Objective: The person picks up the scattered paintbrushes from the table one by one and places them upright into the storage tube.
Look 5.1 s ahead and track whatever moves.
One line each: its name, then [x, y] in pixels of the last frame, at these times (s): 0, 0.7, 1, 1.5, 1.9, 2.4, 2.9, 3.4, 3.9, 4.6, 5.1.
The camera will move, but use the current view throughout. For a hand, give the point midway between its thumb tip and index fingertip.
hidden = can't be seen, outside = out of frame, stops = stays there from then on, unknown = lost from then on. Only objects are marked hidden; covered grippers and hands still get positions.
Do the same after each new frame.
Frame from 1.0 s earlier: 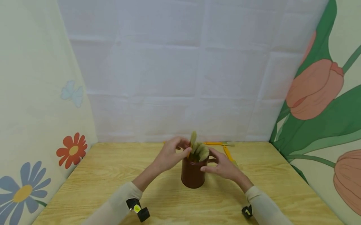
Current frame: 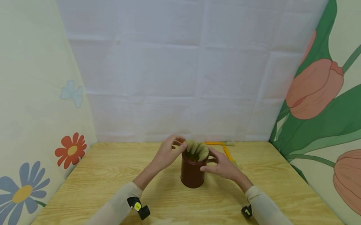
yellow-handled paintbrush: [172, 140] [172, 140] [172, 140] [178, 139] [178, 142] [175, 142] [175, 129] [172, 123] [182, 127] hidden hidden
left hand: [180, 142] [172, 137] [175, 139] [174, 143] [172, 147] [170, 145] [169, 137] [170, 129] [179, 126] [183, 138] [182, 148]

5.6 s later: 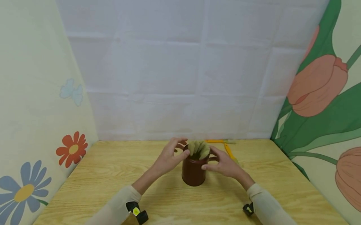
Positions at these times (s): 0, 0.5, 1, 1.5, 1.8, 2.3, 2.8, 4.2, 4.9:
brown mug-shaped storage tube: [194, 168] [194, 168] [189, 164] stops
yellow-handled paintbrush: [232, 156] [232, 156] [232, 156] [232, 156] [230, 157] [232, 161] [234, 154] [197, 135] [194, 146]
right hand: [196, 155] [195, 155] [208, 146] [226, 154] [226, 159] [225, 164] [224, 155] [192, 136] [188, 147]

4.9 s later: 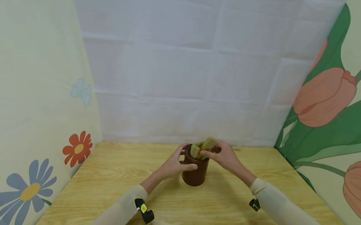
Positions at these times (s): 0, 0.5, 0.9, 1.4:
right hand: [196, 151] [200, 144] [196, 149] [203, 138]

